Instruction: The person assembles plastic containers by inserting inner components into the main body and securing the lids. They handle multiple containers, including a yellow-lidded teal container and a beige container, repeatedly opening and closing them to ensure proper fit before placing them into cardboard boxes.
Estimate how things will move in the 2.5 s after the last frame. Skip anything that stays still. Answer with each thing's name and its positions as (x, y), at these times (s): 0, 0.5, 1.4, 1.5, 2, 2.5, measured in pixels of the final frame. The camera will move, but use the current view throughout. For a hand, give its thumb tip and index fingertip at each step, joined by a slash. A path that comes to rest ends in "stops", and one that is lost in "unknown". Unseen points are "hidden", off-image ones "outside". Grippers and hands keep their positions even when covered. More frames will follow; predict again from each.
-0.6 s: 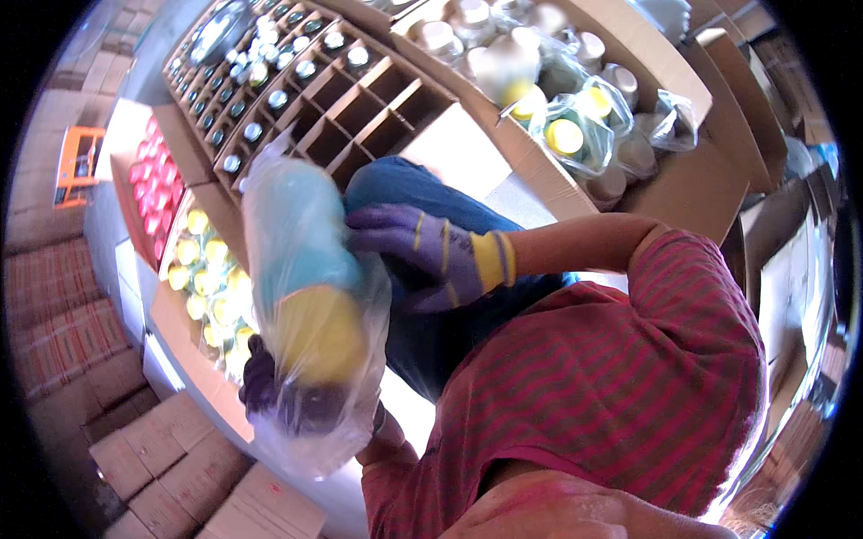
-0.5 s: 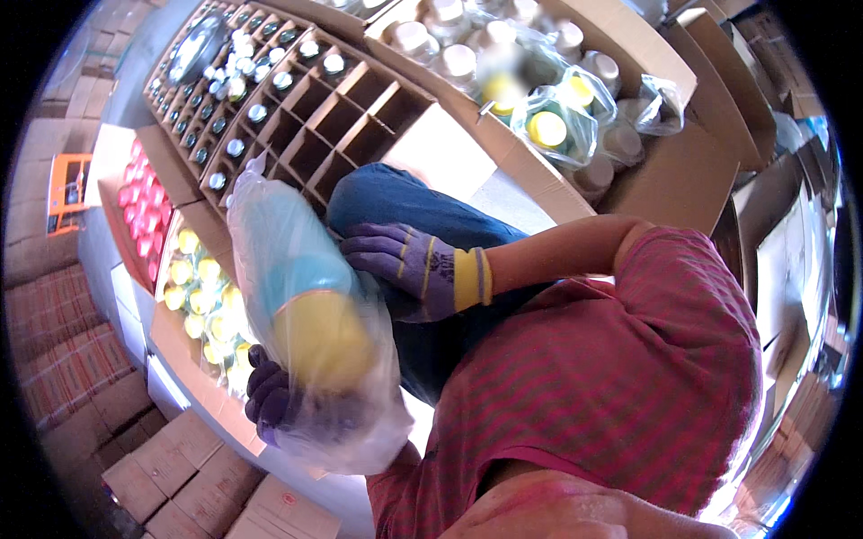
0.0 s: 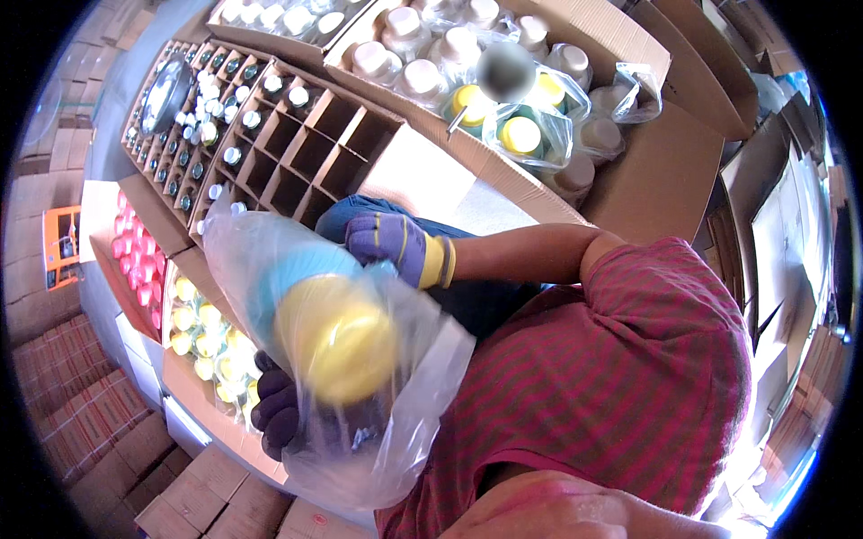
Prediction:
bagged teal container with yellow lid: (324, 317) (487, 20) (407, 73) (407, 73) hidden hidden
small yellow lid: (208, 132) (208, 132) (208, 132) (208, 132) (201, 144) (194, 159)
left hand: (301, 434)/(262, 399) (301, 359)/(265, 343) (260, 298)/(236, 309) (262, 303)/(242, 305) (256, 313)/(245, 312) (258, 311)/(246, 310)
right hand: (366, 290)/(351, 260) (523, 33)/(524, 15) (337, 126)/(320, 97) (288, 143)/(271, 118) (226, 134)/(209, 95) (189, 162)/(189, 155)

